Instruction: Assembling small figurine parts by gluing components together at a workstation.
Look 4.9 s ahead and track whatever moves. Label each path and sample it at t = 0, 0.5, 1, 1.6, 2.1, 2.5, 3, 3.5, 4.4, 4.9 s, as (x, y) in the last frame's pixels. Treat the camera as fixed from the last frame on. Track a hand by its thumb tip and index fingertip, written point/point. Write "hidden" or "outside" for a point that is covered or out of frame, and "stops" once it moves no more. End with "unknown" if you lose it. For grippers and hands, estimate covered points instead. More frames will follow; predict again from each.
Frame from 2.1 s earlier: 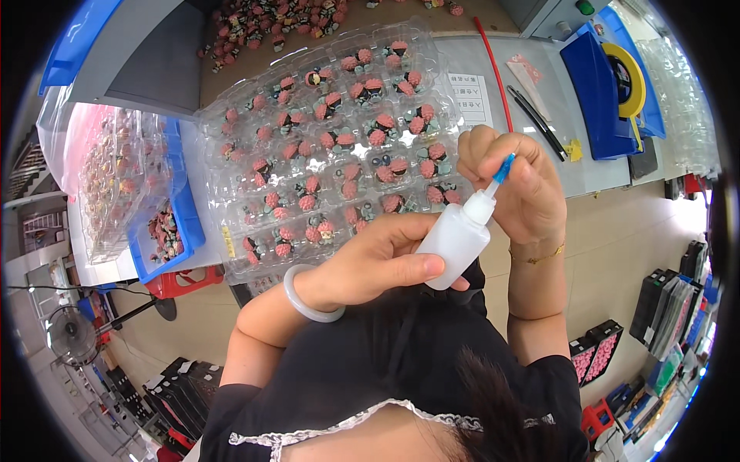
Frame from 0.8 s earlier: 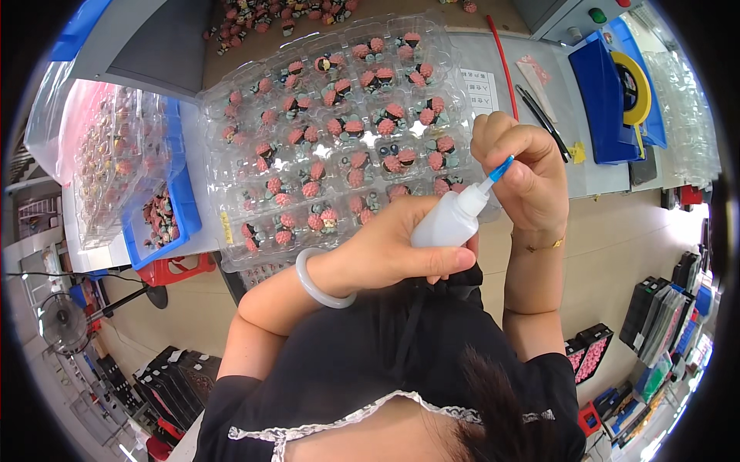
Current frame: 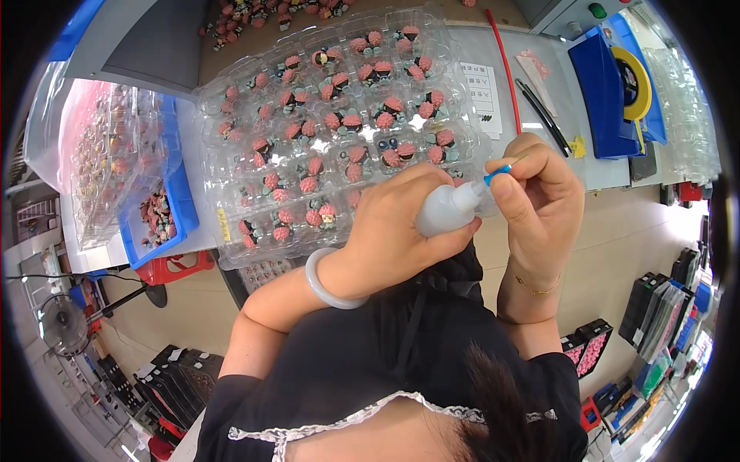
white glue bottle with blue needle tip: (450, 207) (451, 199) (503, 198) (493, 212) (497, 213) (498, 211) (498, 209) (499, 209) (495, 209) (576, 159)
assembled figurine with pink hat and teal body: hidden hidden (410, 198) (407, 211) (404, 215) (409, 215) (412, 215) (413, 215) (412, 215) (403, 209)
left hand: (466, 227)/(454, 195) (455, 227)/(448, 182) (407, 218)/(415, 174) (403, 242)/(398, 227) stops
right hand: (488, 181)/(498, 172) (444, 217)/(456, 175) (516, 219)/(510, 174) (479, 218)/(494, 189) (491, 210)/(501, 187) (494, 207)/(505, 190) (501, 209)/(504, 184) (505, 212)/(511, 186) (503, 212)/(509, 189) (558, 162)/(575, 141)

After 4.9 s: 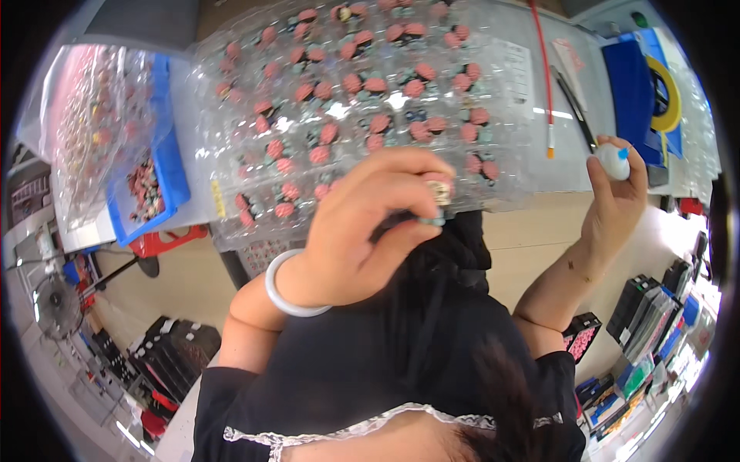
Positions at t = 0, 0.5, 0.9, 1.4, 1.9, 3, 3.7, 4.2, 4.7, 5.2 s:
white glue bottle with blue needle tip: (613, 162) (604, 107) (596, 95) stops
assembled figurine with pink hat and teal body: (437, 196) (412, 190) (404, 177) (384, 165) (406, 174) (412, 193) (419, 190) (427, 193) (422, 192) (127, 212)
left hand: (430, 231)/(436, 217) (416, 229)/(395, 202) (406, 210)/(397, 192) (382, 190)/(372, 173) (409, 204)/(400, 186) (416, 224)/(419, 170) (417, 218)/(419, 165) (426, 223)/(423, 175) (419, 211)/(424, 174) (136, 206)/(122, 205)
right hand: (590, 159)/(609, 141) (590, 106)/(601, 99) (586, 105)/(601, 94) outside/(611, 458) (651, 362)/(647, 346) (489, 184)/(493, 160) (486, 183)/(489, 159) (440, 205)/(445, 170) (434, 201)/(437, 159) (490, 187)/(484, 158)

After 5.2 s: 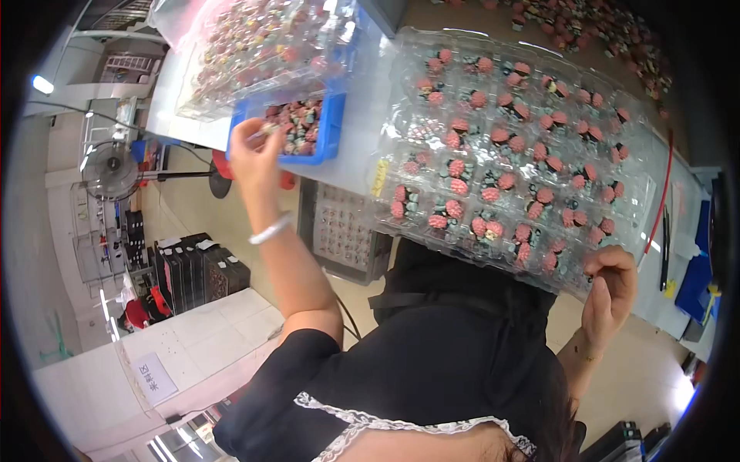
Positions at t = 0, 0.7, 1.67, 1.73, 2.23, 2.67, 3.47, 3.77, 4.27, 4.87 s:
figurine head with pink berry hat: hidden hidden hidden hidden (460, 94) hidden hidden hidden (533, 249) (521, 234)
small teal figurine body: hidden hidden hidden hidden hidden hidden (529, 228) (558, 293) (565, 295) (556, 304)
left hand: (279, 130)/(263, 121) (449, 120)/(458, 114) (451, 122)/(462, 119) (452, 122)/(461, 119) (453, 93)/(472, 96) (462, 131)/(466, 125) (520, 224)/(528, 218) (556, 291)/(557, 287) (556, 283)/(563, 275) (539, 315)/(554, 291)
right hand: (598, 283)/(603, 260) (591, 273)/(597, 256) (588, 273)/(592, 260) (588, 273)/(592, 259) (587, 276)/(592, 260) (589, 274)/(593, 260) (544, 277)/(565, 256) (539, 295)/(566, 271) (539, 310)/(568, 278) (538, 317)/(566, 296)

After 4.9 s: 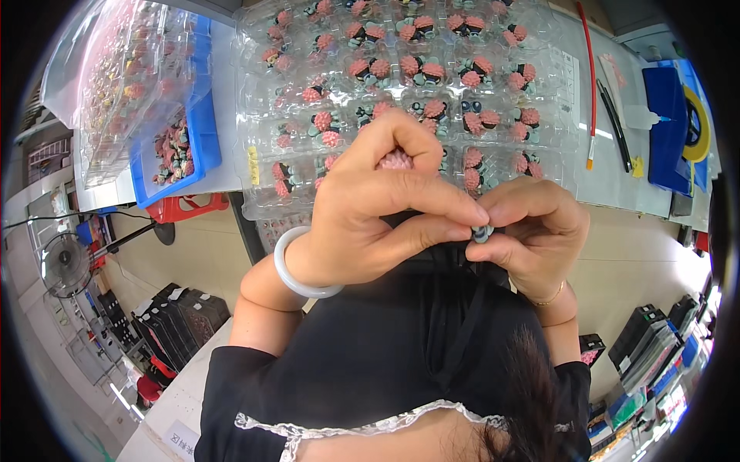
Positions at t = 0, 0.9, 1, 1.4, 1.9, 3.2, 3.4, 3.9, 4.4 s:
figurine head with pink berry hat: (395, 162) (400, 172) (402, 176) hidden hidden hidden hidden hidden hidden
left hand: (464, 251)/(469, 215) (466, 267)/(469, 227) (467, 264)/(474, 226) (462, 254)/(477, 228) (461, 250)/(474, 222) (430, 214)/(449, 224) (460, 249)/(471, 216) (451, 252)/(464, 220) (450, 249)/(456, 225)
right hand: (465, 254)/(491, 217) (464, 254)/(496, 237) (464, 251)/(493, 232) (468, 250)/(491, 233) (474, 240)/(493, 230) (466, 239)/(486, 227) (471, 252)/(497, 222) (460, 255)/(484, 235) (461, 254)/(478, 228)

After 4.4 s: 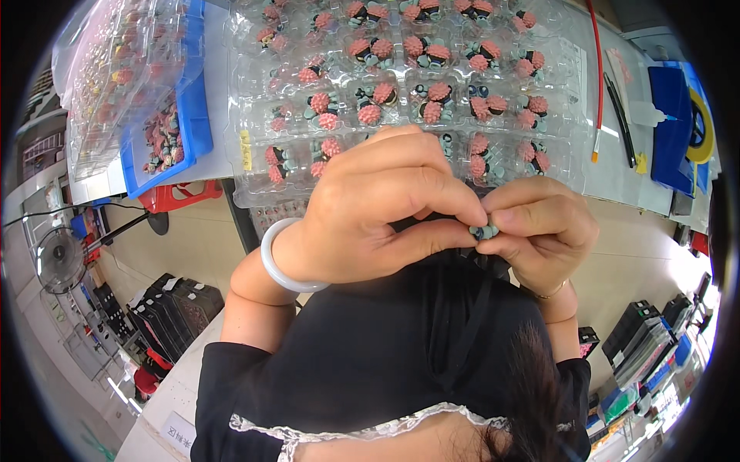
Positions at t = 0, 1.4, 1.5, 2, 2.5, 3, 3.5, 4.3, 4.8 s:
white glue bottle with blue needle tip: (645, 114) (645, 114) (645, 114) (645, 114) (645, 114) (645, 114) (645, 114) (645, 114) (661, 118)
figurine head with pink berry hat: hidden hidden hidden hidden hidden hidden (414, 176) (431, 163) (461, 161)
small teal figurine body: (484, 232) (477, 259) (476, 261) (487, 236) (482, 225) (479, 225) (528, 228) (620, 148) (617, 147)
left hand: (461, 241)/(469, 215) (469, 281)/(461, 259) (466, 284)/(456, 266) (465, 265)/(463, 238) (466, 265)/(471, 220) (467, 267)/(470, 221) (469, 257)/(473, 153) (442, 198)/(440, 142) (453, 185)/(468, 137)
right hand: (472, 246)/(493, 219) (472, 264)/(480, 254) (472, 268)/(481, 254) (468, 258)/(488, 228) (472, 249)/(486, 217) (472, 249)/(489, 216) (496, 252)/(516, 218) (608, 157)/(616, 148) (643, 117)/(648, 112)

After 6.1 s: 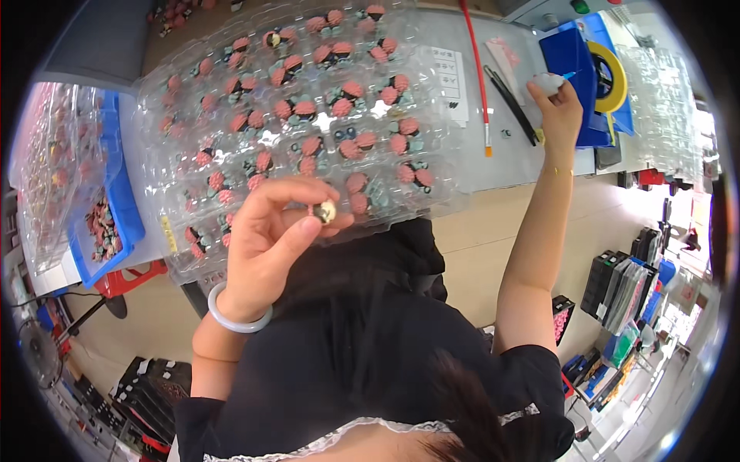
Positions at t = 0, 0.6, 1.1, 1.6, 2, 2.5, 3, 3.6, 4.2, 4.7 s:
figurine head with pink berry hat: (325, 211) (314, 209) (337, 206) (275, 209) (340, 222) (327, 229) (328, 229) (316, 231) (325, 236) (329, 237)
black tweezers and slim black tool: (512, 104) (507, 100) (481, 136) (361, 172) (377, 224) (359, 225) (356, 228) (363, 227) (354, 231) (353, 236)
left hand: (315, 222)/(319, 197) (317, 233)/(308, 194) (336, 226)/(334, 192) (272, 213)/(271, 183) (332, 238)/(339, 201) (328, 254)/(319, 215) (332, 251)/(323, 213) (320, 256)/(301, 226) (327, 264)/(308, 243) (330, 263)/(312, 243)
right hand: (531, 88)/(543, 78) (516, 114)/(523, 102) (484, 160)/(494, 171) (375, 196)/(354, 153) (370, 229)/(387, 216) (347, 240)/(379, 224) (346, 243)/(377, 227) (334, 238)/(377, 221) (334, 251)/(377, 225) (339, 255)/(382, 229)

